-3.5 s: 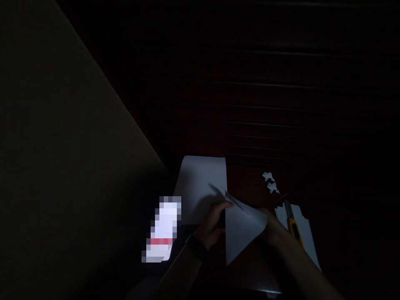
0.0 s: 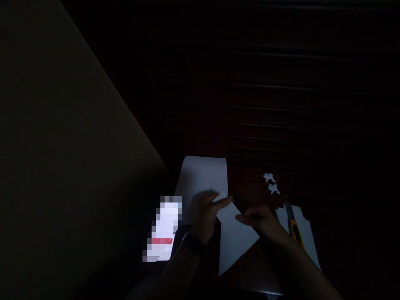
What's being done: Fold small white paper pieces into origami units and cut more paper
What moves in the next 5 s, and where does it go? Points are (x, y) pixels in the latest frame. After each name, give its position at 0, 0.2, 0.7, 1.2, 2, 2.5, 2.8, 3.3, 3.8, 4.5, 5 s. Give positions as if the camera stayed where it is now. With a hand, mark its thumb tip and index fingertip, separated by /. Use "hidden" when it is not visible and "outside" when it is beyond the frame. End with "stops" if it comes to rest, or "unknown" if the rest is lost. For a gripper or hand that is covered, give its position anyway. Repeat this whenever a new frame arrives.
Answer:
folded white paper: (234, 233) (238, 233) (233, 231) (241, 235) (256, 242) (257, 251) (255, 249) (236, 227) (241, 244) (240, 230) (257, 216)
right hand: (240, 216)/(247, 227) (241, 212)/(243, 221) (243, 212)/(246, 223) (258, 203)/(254, 201) (255, 226)/(258, 230) (248, 224)/(247, 231) (241, 219)/(242, 228) (254, 218)/(251, 223) (249, 224)/(250, 233) (245, 206)/(248, 217) (268, 194)/(268, 202)

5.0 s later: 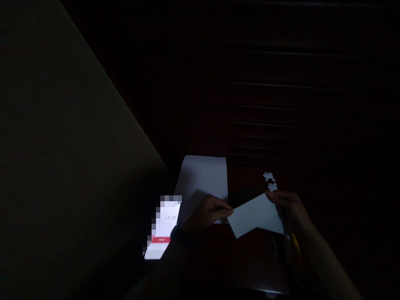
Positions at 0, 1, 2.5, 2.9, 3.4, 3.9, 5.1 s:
folded white paper: (256, 215) (244, 218) (225, 216) (227, 215) (235, 234) (242, 246) (248, 276)
yellow utility knife: (296, 243) (296, 243) (296, 243) (296, 243) (296, 243) (296, 243) (295, 228)
left hand: (234, 212)/(237, 214) (228, 198)/(226, 208) (219, 191)/(218, 203) (218, 189)/(218, 202) unknown
right hand: (267, 193)/(267, 201) (255, 205)/(253, 205) (232, 230)/(228, 204) (234, 225)/(233, 199) (249, 220)/(248, 226) (271, 256)/(270, 266) (311, 252)/(319, 249)

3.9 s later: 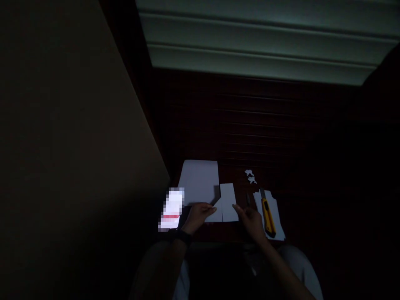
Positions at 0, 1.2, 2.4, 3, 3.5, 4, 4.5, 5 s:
folded white paper: (225, 206) (229, 222) (230, 236) (236, 243) (230, 236) (234, 233) (232, 232) (221, 222)
yellow utility knife: (267, 215) (265, 205) (250, 230) (250, 237) (248, 238) (246, 231) (247, 237) (246, 236)
left hand: (216, 209)/(215, 212) (230, 237)/(231, 220) (227, 237)/(231, 229) (229, 237)/(233, 237) (227, 245)/(234, 239) (236, 229)/(242, 219) (234, 225)/(240, 213) (239, 228)/(243, 215)
right hand: (241, 207)/(242, 217) (267, 208)/(274, 208) (262, 247)/(257, 233) (261, 250)/(252, 236) (260, 252)/(251, 237) (260, 247)/(252, 233) (263, 253)/(255, 239) (257, 251)/(251, 236)

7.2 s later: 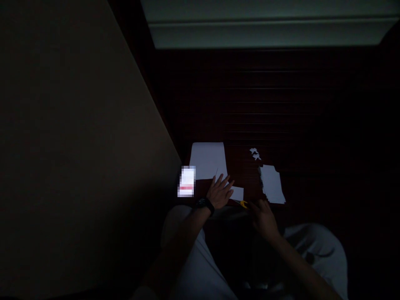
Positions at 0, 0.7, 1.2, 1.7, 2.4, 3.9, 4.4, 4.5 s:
right hand: (255, 212)/(247, 201) (251, 214)/(243, 202) (248, 213)/(241, 203) stops

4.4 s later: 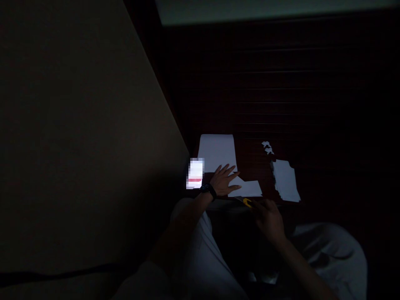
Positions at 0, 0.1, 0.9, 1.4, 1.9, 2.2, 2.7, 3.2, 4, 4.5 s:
folded white paper: (243, 188) (243, 188) (244, 187) (244, 188) (244, 188) (246, 187) (243, 188) (236, 183) (243, 192) (236, 187)
yellow utility knife: (248, 203) (246, 202) (246, 199) (246, 200) (245, 212) (286, 171) (283, 167) (291, 179) stops
right hand: (256, 210)/(251, 201) (256, 208)/(251, 199) (256, 205)/(250, 196) (255, 205)/(249, 197) (256, 214)/(249, 205) (286, 178)/(289, 177) (281, 173)/(289, 170) (250, 196)/(249, 189) (249, 190)/(250, 188) (275, 176)/(273, 181)

